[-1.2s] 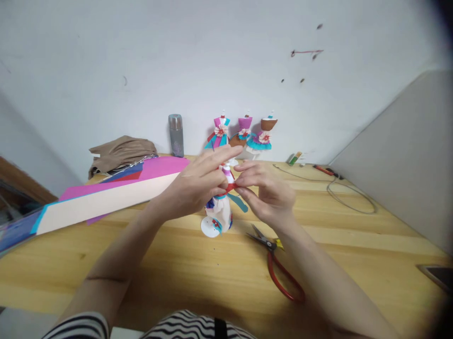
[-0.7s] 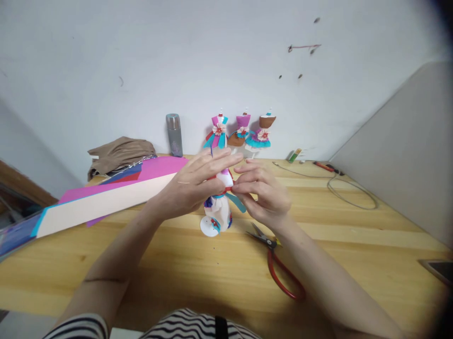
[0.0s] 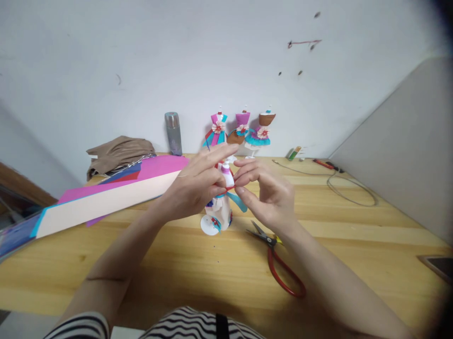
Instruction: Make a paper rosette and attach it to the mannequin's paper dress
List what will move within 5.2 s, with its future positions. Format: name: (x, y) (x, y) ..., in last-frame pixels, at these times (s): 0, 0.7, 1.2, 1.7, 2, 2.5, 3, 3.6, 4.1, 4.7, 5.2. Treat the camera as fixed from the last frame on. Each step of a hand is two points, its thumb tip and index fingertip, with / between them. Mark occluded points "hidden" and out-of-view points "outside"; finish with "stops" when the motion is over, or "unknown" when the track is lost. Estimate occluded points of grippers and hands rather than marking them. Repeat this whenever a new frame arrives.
small mannequin in a red and cream paper dress: (220, 202) (219, 202) (219, 202) (219, 204) (216, 203) (216, 201) (216, 201) (218, 209) (213, 223) (213, 227) (213, 228)
left hand: (224, 185)/(224, 190) (216, 177)/(224, 176) (219, 184)/(227, 188) (223, 190)/(230, 184) (215, 178)/(221, 157) (215, 170)/(219, 152) (218, 169)/(219, 152) (220, 172)/(221, 161) (214, 181)/(218, 166) (218, 183)/(217, 167) (217, 185)/(217, 168)
right hand: (236, 187)/(236, 193) (242, 188)/(244, 187) (238, 187)/(234, 187) (238, 183)/(237, 186) (236, 177)/(235, 180) (234, 166)/(230, 169) (238, 167)/(233, 167) (240, 176)/(237, 168) (226, 198)/(239, 188) (225, 199)/(230, 199) (228, 203)/(233, 210)

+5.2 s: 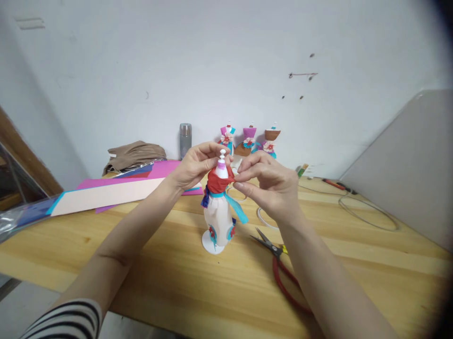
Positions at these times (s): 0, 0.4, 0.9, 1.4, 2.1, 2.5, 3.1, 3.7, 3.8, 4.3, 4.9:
small mannequin in a red and cream paper dress: (217, 203) (218, 203) (218, 203) (219, 203) (220, 203) (220, 201) (223, 202) (232, 208) (233, 208) (231, 204) (225, 195)
left hand: (223, 162)/(224, 154) (225, 162)/(224, 154) (225, 163)/(227, 155) (225, 162)/(226, 156) (228, 163)/(229, 157) (234, 164)/(236, 158) (223, 167)/(227, 164) (230, 177)/(230, 178) (231, 182)/(233, 177) (232, 175)/(234, 181) (231, 171)/(221, 177)
right hand: (232, 181)/(236, 185) (230, 181)/(233, 185) (235, 181)/(234, 184) (232, 182)/(239, 191) (233, 165)/(240, 167) (233, 177)/(241, 179) (236, 173)/(239, 164) (243, 173)/(248, 174) (245, 172)/(248, 173) (247, 169)/(246, 169) (243, 165)/(247, 167)

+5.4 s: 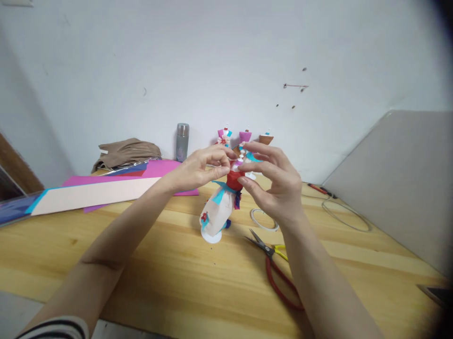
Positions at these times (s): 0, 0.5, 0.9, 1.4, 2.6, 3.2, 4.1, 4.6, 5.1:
left hand: (234, 170)/(225, 176) (234, 173)/(225, 177) (230, 178)/(230, 168) (227, 170)/(229, 170) (228, 168)/(231, 169) (228, 171)/(226, 175) (226, 173)/(224, 176) (226, 173)/(223, 177) (230, 168)/(224, 171)

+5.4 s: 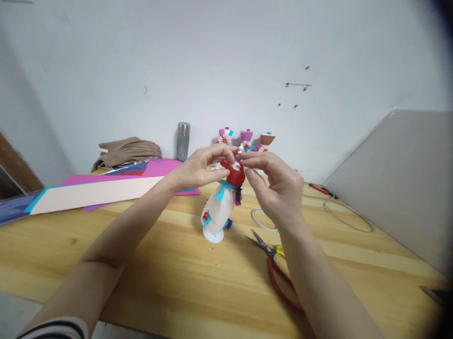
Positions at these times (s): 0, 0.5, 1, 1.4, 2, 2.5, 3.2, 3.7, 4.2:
left hand: (233, 175)/(230, 169) (232, 174)/(226, 174) (235, 172)/(226, 173) (236, 171)/(226, 173) (232, 165)/(233, 166) (230, 170)/(226, 172) (234, 171)/(230, 173) (238, 173)/(228, 176) (239, 175)/(231, 174)
right hand: (247, 169)/(241, 169) (246, 169)/(242, 172) (247, 167)/(241, 172) (244, 166)/(242, 171) (255, 161)/(246, 159) (249, 171)/(241, 173) (246, 169)/(244, 176) (242, 172)/(244, 176) (245, 166)/(244, 164)

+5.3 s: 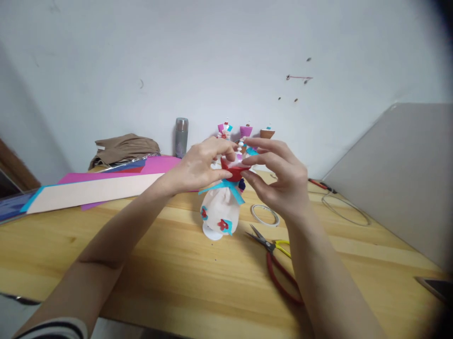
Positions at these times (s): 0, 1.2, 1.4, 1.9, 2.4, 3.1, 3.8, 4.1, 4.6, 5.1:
left hand: (238, 176)/(234, 165) (230, 165)/(228, 168) (231, 166)/(232, 167) (229, 164)/(227, 166) (232, 165)/(229, 169) (231, 169)/(229, 169) (230, 169)/(239, 164) stops

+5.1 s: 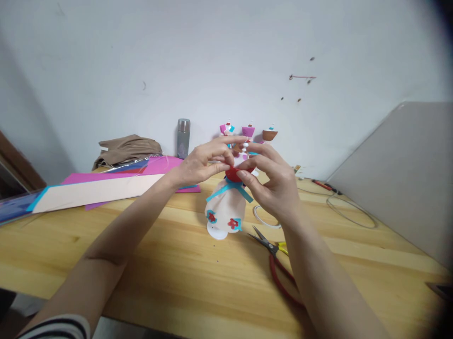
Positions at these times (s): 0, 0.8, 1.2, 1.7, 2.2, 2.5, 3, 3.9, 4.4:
left hand: (232, 167)/(230, 170) (233, 167)/(233, 171) (235, 168)/(233, 172) (235, 167)/(236, 170) (236, 167)/(237, 170) (235, 172)/(236, 173) (236, 168)/(235, 173) (238, 176)/(235, 174) (234, 170)/(234, 173)
right hand: (239, 170)/(238, 174) (244, 172)/(243, 171) (243, 170)/(243, 176) (242, 170)/(244, 178) (241, 168)/(242, 177) (240, 168)/(241, 177) (252, 174)/(246, 169) (250, 173)/(249, 175) (251, 169)/(251, 167)

